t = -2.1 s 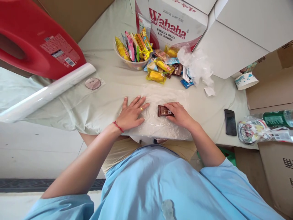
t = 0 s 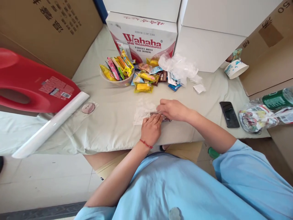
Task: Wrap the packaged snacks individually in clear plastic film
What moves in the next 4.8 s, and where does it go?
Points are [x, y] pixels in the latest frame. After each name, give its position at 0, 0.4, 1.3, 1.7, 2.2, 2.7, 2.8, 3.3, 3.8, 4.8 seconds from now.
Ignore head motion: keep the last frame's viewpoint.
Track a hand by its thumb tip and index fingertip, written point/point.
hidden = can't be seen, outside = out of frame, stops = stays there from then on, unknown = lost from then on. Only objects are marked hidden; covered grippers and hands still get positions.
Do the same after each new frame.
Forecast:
brown cocoa snack packet: [159, 116] [157, 118] [160, 117] [157, 116] [156, 116] [157, 124] [159, 124] [210, 90] [206, 76] [206, 76]
clear plastic film sheet: [151, 112] [156, 118] [166, 117] [157, 116] [155, 116] [157, 124] [159, 124] [210, 90] [206, 76] [206, 76]
clear plastic film sheet: [199, 89] [199, 89] [199, 89] [199, 89] [199, 89] [199, 89] [199, 89] [199, 89] [199, 89] [179, 108]
left hand: [159, 122]/[164, 117] [131, 117]/[134, 115] [162, 131]/[164, 117] [161, 129]/[165, 120] [144, 143]/[151, 141] [153, 126]/[153, 120] [159, 125]/[159, 121] [139, 129]/[137, 125] [130, 134]/[131, 128] [150, 129]/[150, 125]
right hand: [160, 111]/[157, 112] [162, 124]/[153, 121] [175, 116]/[175, 111] [162, 113]/[161, 115] [147, 127]/[150, 115] [164, 117]/[161, 115] [166, 119]/[162, 116] [212, 89]/[216, 82] [209, 71]/[208, 73] unknown

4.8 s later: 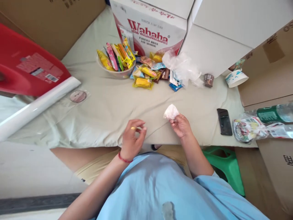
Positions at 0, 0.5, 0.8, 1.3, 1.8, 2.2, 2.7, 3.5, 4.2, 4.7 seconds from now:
clear plastic film sheet: [178, 110] [162, 122] [158, 123] [156, 120] [157, 126] [162, 127] [160, 129] [156, 125] [162, 129] [153, 125]
left hand: [145, 128]/[145, 124] [158, 127]/[160, 129] [148, 122]/[147, 125] [148, 121]/[146, 126] [158, 126]/[155, 128] [147, 122]/[143, 124] [158, 127]/[153, 124] [145, 125]/[141, 120] [153, 124]/[150, 126] [141, 118]/[139, 122]

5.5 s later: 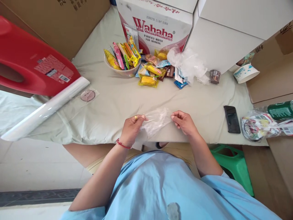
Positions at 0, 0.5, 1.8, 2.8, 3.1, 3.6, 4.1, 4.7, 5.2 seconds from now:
clear plastic film sheet: [157, 120] [160, 112] [164, 118] [159, 120] [170, 122] [170, 120] [165, 120] [164, 118] [170, 112]
right hand: [170, 116]/[172, 117] [191, 111]/[192, 111] [186, 117]/[185, 117] [171, 96]/[174, 99] [172, 97]/[174, 99] [177, 96]/[179, 100] [179, 106]/[174, 96] [175, 99]/[177, 104] [184, 95]/[184, 100]

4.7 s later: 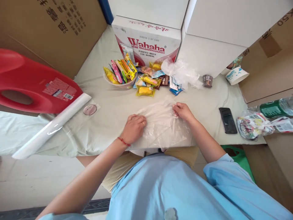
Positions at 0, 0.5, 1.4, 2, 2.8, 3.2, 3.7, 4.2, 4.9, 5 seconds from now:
clear plastic film sheet: [163, 125] [168, 119] [166, 119] [167, 119] [160, 123] stops
brown cocoa snack bars: [165, 81] [165, 81] [165, 81] [165, 81] [164, 79] [166, 79] [201, 101] [196, 110] [166, 112] [159, 115]
left hand: [143, 126]/[147, 128] [148, 125]/[145, 122] [142, 115]/[138, 116] [153, 118]/[153, 110] [151, 120]/[151, 110] [151, 120]/[150, 111] [150, 120]/[150, 111] stops
right hand: [171, 106]/[174, 110] [181, 102]/[180, 106] [182, 102]/[181, 105] [186, 103]/[185, 103] [161, 82]/[162, 85] [163, 80]/[167, 81] [199, 105]/[201, 103] [198, 115]/[199, 112] [171, 117]/[167, 107] [165, 119]/[159, 110]

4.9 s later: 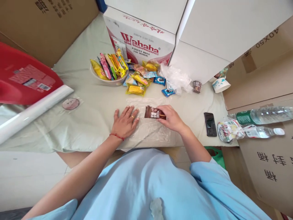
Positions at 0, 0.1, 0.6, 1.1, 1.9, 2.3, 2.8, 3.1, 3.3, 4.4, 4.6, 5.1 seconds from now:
clear plastic film sheet: [149, 124] [149, 124] [149, 124] [149, 124] [149, 124] [149, 124] [149, 124] [149, 124] [147, 122] [151, 110] [146, 110] [144, 115]
brown cocoa snack bars: [154, 113] [147, 115] [152, 113] [146, 114] [143, 116] [143, 116] [147, 117] [148, 117] [148, 117] [152, 115] [151, 116] [147, 118]
right hand: [158, 119]/[155, 108] [153, 120]/[147, 111] [155, 118]/[152, 110] [153, 111]/[149, 107] [145, 121]/[142, 111] [146, 122]/[144, 111] [150, 122]/[149, 111] [162, 141]/[160, 133] [166, 132]/[163, 133] [163, 99]/[162, 101] [148, 104]/[146, 96] [151, 117]/[146, 116]

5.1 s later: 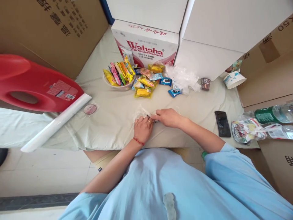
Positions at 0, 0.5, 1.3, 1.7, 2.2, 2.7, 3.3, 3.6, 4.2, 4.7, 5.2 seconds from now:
clear plastic film sheet: [151, 116] [154, 117] [161, 117] [161, 117] [150, 117] [156, 115] [203, 101] [205, 92] stops
brown cocoa snack bars: [154, 119] [152, 118] [159, 117] [156, 118] [149, 117] [156, 115] [203, 101] [205, 92] stops
clear plastic film sheet: hidden hidden hidden hidden hidden hidden hidden hidden [196, 89] [164, 123] [161, 123]
right hand: [158, 118]/[153, 118] [157, 123]/[148, 121] [169, 114]/[166, 110] [167, 110]/[168, 111] [145, 123]/[148, 116] [160, 115]/[157, 113] [206, 100]/[206, 100] [211, 91]/[210, 91] [196, 92]/[196, 94] [165, 131]/[166, 130] [175, 122]/[176, 121]

